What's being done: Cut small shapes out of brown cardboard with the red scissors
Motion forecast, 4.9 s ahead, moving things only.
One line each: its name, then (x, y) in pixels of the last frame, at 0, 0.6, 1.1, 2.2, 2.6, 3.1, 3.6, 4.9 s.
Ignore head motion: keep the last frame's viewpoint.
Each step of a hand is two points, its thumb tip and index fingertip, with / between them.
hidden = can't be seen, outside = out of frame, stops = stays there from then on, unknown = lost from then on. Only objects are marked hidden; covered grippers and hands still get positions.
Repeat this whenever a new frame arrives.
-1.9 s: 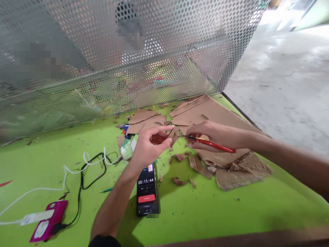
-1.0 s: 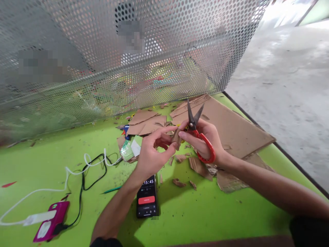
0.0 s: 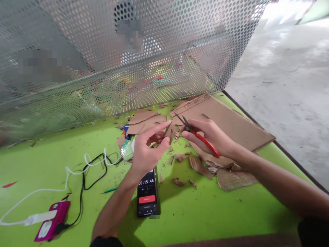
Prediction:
red-handled scissors: (196, 134) (201, 134) (204, 137) (202, 135) (194, 138) (194, 147) stops
small brown cardboard piece: (171, 132) (177, 135) (182, 136) (180, 136) (170, 133) (172, 136) stops
left hand: (168, 138)/(170, 121) (172, 144)/(179, 133) (171, 145)/(186, 136) (173, 143)/(184, 131) (167, 138)/(171, 127) (170, 136)/(175, 129) (171, 138)/(176, 131) (172, 139)/(169, 127)
right hand: (179, 135)/(182, 135) (180, 137)/(180, 129) (181, 141)/(183, 135) (179, 139)/(183, 133) (177, 141)/(183, 143) (176, 150)/(186, 150) (178, 150)/(186, 151) (177, 147)/(191, 151)

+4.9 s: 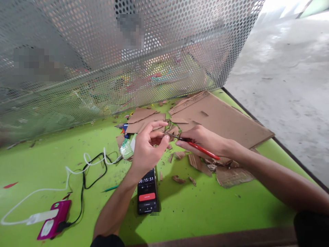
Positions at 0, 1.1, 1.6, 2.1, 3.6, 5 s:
red-handled scissors: (193, 144) (191, 143) (190, 137) (191, 135) (192, 137) (190, 147)
small brown cardboard piece: (171, 133) (171, 133) (164, 127) (172, 128) hidden (170, 134)
left hand: (170, 138)/(167, 126) (170, 136)/(166, 125) (163, 130)/(161, 121) (170, 132)/(168, 126) unknown
right hand: (175, 145)/(189, 149) (174, 145)/(188, 147) (173, 137)/(180, 141) (171, 136)/(174, 136) (174, 145)/(179, 142) (172, 148)/(182, 150)

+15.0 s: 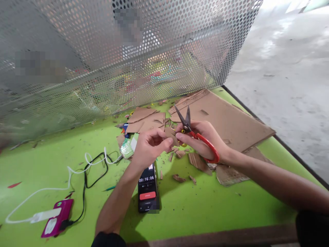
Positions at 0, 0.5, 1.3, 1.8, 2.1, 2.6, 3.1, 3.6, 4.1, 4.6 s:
red-handled scissors: (193, 134) (192, 136) (196, 134) (191, 133) (186, 142) stops
small brown cardboard piece: (172, 135) (172, 139) (173, 136) (161, 130) (161, 125) (170, 128) stops
left hand: (177, 140)/(168, 144) (175, 136)/(168, 139) (169, 131)/(170, 131) (164, 135)/(163, 130) (165, 131)/(161, 126) (168, 135)/(166, 124) (168, 135)/(167, 123) (169, 136)/(169, 123) (170, 136)/(168, 123) (170, 136)/(158, 132)
right hand: (175, 135)/(176, 137) (175, 139)/(177, 141) (175, 136)/(179, 138) (174, 128)/(180, 141) (171, 140)/(180, 144) (169, 145)/(184, 148) (170, 146)/(182, 148) (170, 145)/(181, 147) (170, 142)/(182, 148) (170, 141)/(181, 147)

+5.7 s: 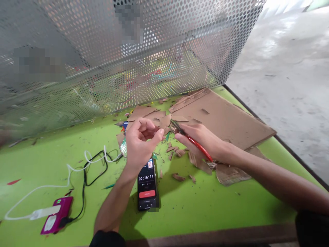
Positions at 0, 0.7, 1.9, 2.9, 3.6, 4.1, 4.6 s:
red-handled scissors: (190, 139) (197, 127) (192, 132) (196, 138) (199, 143) stops
small brown cardboard piece: (165, 123) (174, 127) (166, 125) (164, 125) (170, 128) stops
left hand: (165, 130)/(154, 130) (172, 135)/(171, 126) (169, 129)/(157, 118) (169, 134)/(155, 116) (172, 137)/(163, 120) stops
right hand: (173, 135)/(184, 142) (179, 132)/(176, 127) (175, 132)/(180, 135) (179, 146)/(185, 147) (180, 150)/(192, 151) (179, 151)/(191, 152) (179, 150)/(187, 150)

